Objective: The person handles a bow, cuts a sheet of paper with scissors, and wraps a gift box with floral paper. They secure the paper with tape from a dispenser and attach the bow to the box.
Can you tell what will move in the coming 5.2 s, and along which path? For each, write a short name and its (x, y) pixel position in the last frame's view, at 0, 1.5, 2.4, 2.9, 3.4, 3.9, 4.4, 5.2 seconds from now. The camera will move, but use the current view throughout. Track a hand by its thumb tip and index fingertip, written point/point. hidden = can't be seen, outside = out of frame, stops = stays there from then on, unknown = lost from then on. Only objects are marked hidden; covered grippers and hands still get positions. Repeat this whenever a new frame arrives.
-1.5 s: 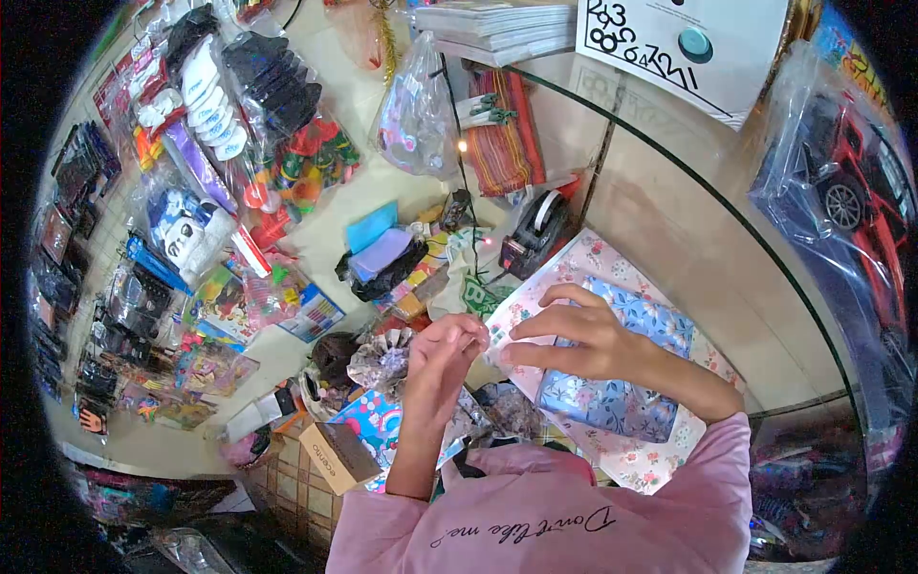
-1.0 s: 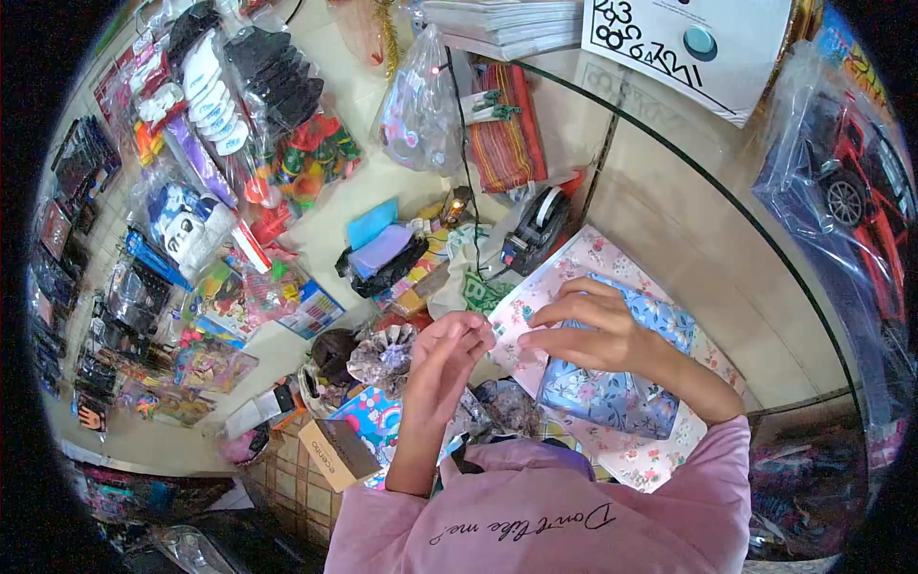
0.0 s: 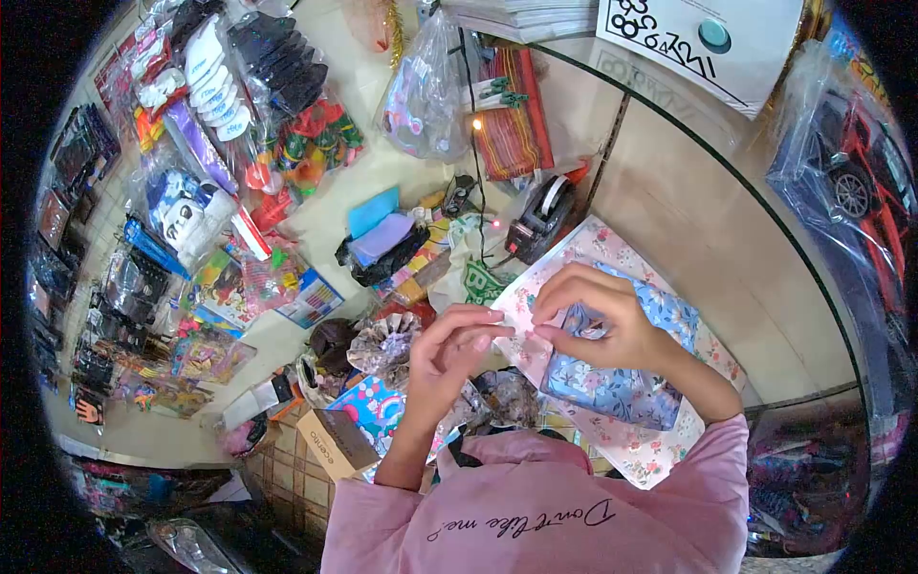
small piece of clear tape: (522, 330) (513, 336) (520, 330) (515, 329) (533, 359) (569, 425) (598, 452) (421, 361)
left hand: (486, 340)/(493, 317) (483, 359)/(506, 334) (486, 355)/(507, 336) (486, 353)/(506, 329) (501, 376)/(531, 361) (557, 433)/(551, 417) (588, 457)/(580, 456) (409, 367)/(405, 366)
right hand: (546, 340)/(539, 324) (533, 350)/(523, 325) (536, 343)/(527, 333) (531, 340)/(525, 317) (556, 376)/(540, 360) (597, 435)/(584, 420) (613, 467)/(605, 448) (454, 362)/(435, 353)

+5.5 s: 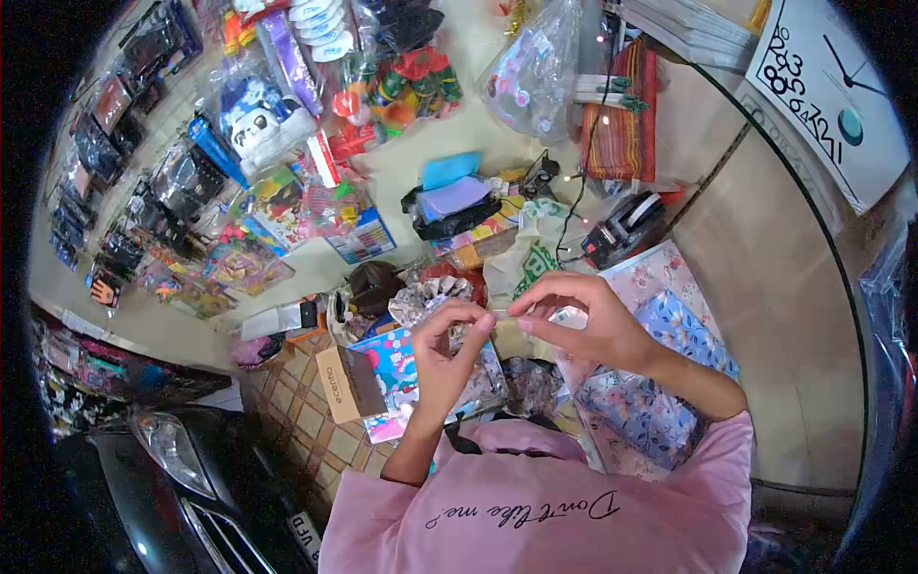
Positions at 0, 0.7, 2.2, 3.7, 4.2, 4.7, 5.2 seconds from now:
small piece of clear tape: (502, 316) (543, 325) hidden hidden hidden hidden hidden
white floral paper bow: hidden hidden (394, 382) (327, 358) (350, 342) (344, 343) (353, 346)
left hand: (490, 323)/(488, 319) (518, 338)/(510, 317) (388, 411)/(374, 394) (350, 377)/(331, 367) (367, 372)/(357, 359) (359, 371)/(345, 359) (369, 374)/(356, 362)
right hand: (527, 331)/(519, 316) (568, 330)/(561, 317) (427, 397)/(423, 384) (381, 380)/(378, 375) (387, 366)/(385, 357) (375, 359)/(376, 349) (381, 357)/(385, 349)

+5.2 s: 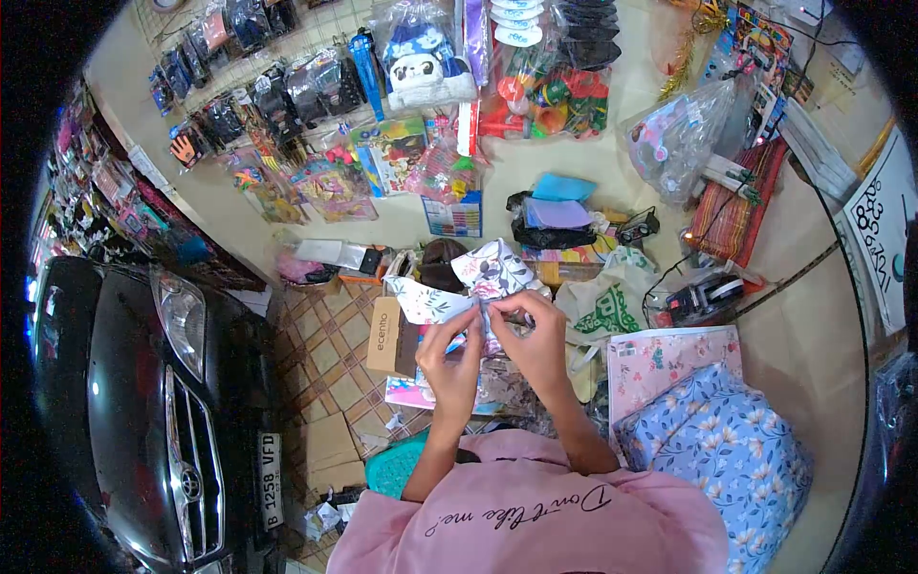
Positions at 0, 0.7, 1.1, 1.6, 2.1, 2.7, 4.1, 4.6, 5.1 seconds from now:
white floral paper bow: (475, 294) (479, 292) (493, 303) (531, 322) (617, 333) (646, 364) (696, 392) stops
blue floral wrapping paper sheet with white back: (732, 471) (732, 471) (732, 471) (732, 471) (732, 471) (732, 471) (732, 471) (732, 471) (775, 550)
left hand: (476, 325)/(472, 309) (488, 320)/(473, 293) (494, 320)/(450, 292) (547, 333)/(488, 282) (583, 333)/(554, 288) (656, 393)/(669, 387) (697, 391)/(712, 370) (749, 458)/(760, 443) (730, 483)/(756, 453)
right hand: (496, 315)/(503, 309) (499, 307)/(521, 297) (519, 324)/(527, 296) (564, 330)/(569, 322) (649, 341)/(651, 339) (680, 371)/(680, 369) (736, 426)/(746, 415) (724, 472)/(730, 461) (717, 493)/(725, 482)

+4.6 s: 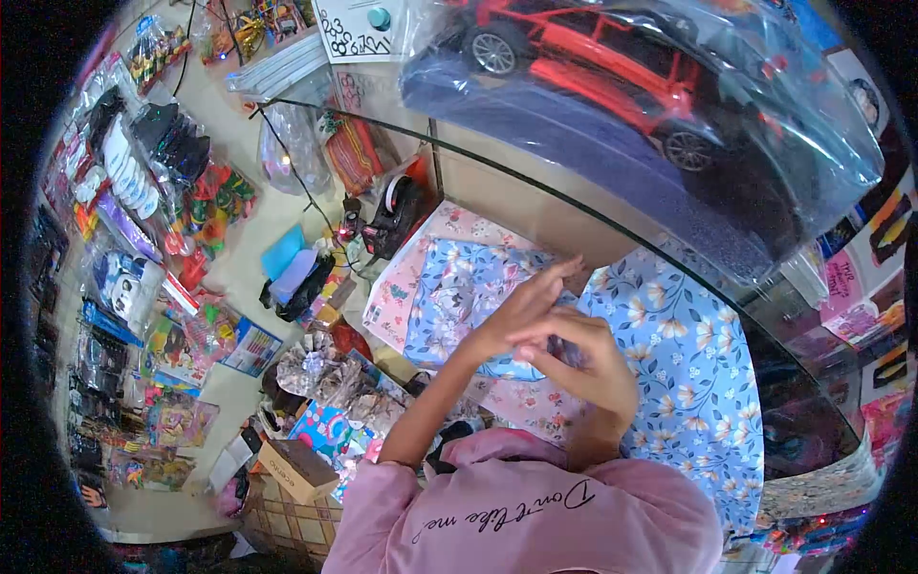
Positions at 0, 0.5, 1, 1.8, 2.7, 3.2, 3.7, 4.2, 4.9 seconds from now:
blue floral wrapping paper sheet with white back: (677, 366) (678, 374) (679, 384) (614, 512) outside outside (429, 539) (419, 556) (407, 564)
left hand: (567, 293)/(576, 260) (586, 329)/(581, 274) (593, 350)/(592, 317) (470, 563)/(459, 557) outside outside (358, 555)/(334, 545) outside outside
right hand: (527, 353)/(512, 340) (551, 374)/(544, 356) (594, 403)/(592, 386) outside (593, 573)/(565, 551) (496, 573)/(487, 569) (482, 566)/(461, 559) (481, 564)/(461, 562) (488, 546)/(485, 542)

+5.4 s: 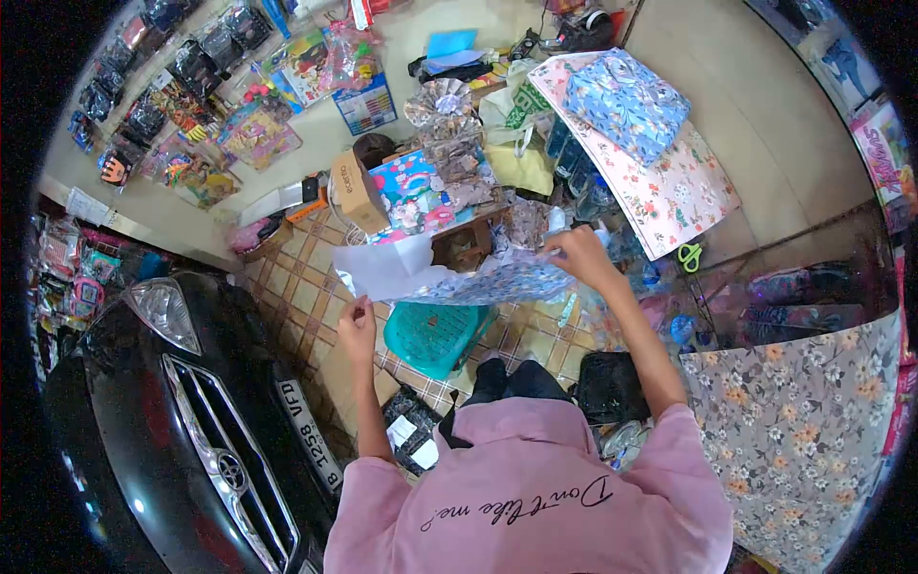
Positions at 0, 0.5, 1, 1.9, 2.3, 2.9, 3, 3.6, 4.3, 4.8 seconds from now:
blue floral wrapping paper sheet with white back: (452, 280) (462, 264) (461, 250) (457, 290) (446, 313) stops
green-handled scissors: (690, 255) (690, 255) (690, 255) (690, 255) (690, 255) (690, 255) (690, 255) (696, 257) (555, 346) (460, 423)
left hand: (368, 300)/(364, 299) (359, 275)/(354, 272) (374, 176)/(379, 159) (401, 339)/(391, 330) (386, 349)/(379, 342) (501, 325)/(484, 299) (573, 314)/(567, 285) (669, 277)/(667, 267) (550, 359)/(554, 343) (434, 424)/(440, 422)
right hand: (547, 259)/(548, 249) (568, 233)/(567, 222) (567, 350)/(567, 328) (408, 375)/(403, 365) (458, 363)/(460, 350) (596, 292)/(602, 274) (645, 283)/(653, 267) (695, 279)/(700, 268) (551, 371)/(553, 346) (455, 427)/(452, 427)

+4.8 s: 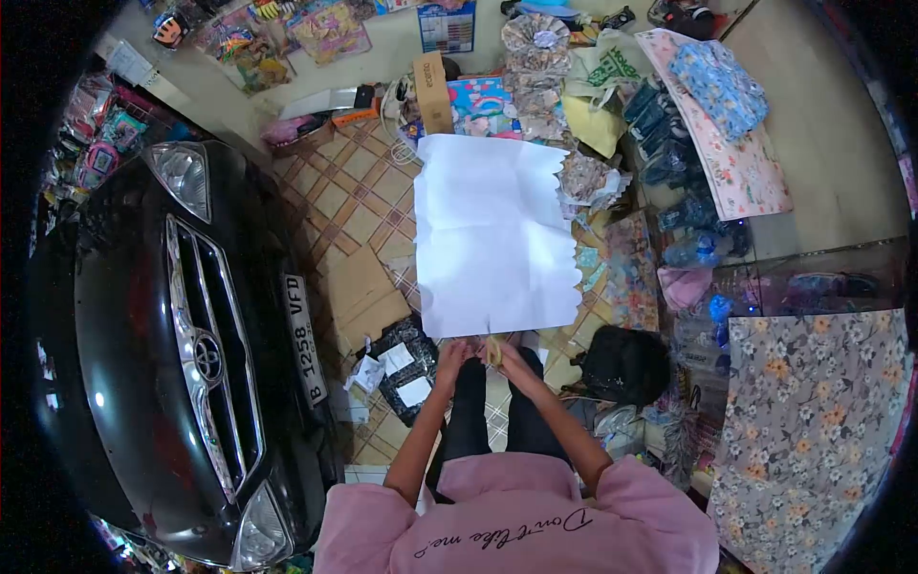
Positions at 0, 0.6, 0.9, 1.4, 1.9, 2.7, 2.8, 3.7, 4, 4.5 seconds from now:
blue floral wrapping paper sheet with white back: (495, 234) (490, 239) (488, 242) (486, 246) (487, 247) (487, 248) (488, 248) (485, 246) stops
green-handled scissors: (492, 346) (456, 353) (460, 355) (466, 355) (466, 355) (469, 351) (469, 350) (468, 341) (467, 338) (465, 330)
left hand: (463, 341)/(468, 341) (440, 334)/(440, 335) (442, 338)/(443, 336) (437, 343)/(440, 341) (440, 342)/(441, 340) (454, 337)/(444, 330) (455, 337)/(443, 330) (455, 338)/(449, 331) stops
right hand: (489, 346)/(482, 348) (455, 350)/(449, 352) (460, 353)/(454, 354) (464, 354)/(459, 357) (459, 354)/(460, 357) (462, 349)/(463, 355) (462, 348)/(463, 354) (460, 339)/(462, 347) (460, 337)/(462, 347) (457, 329)/(464, 342)

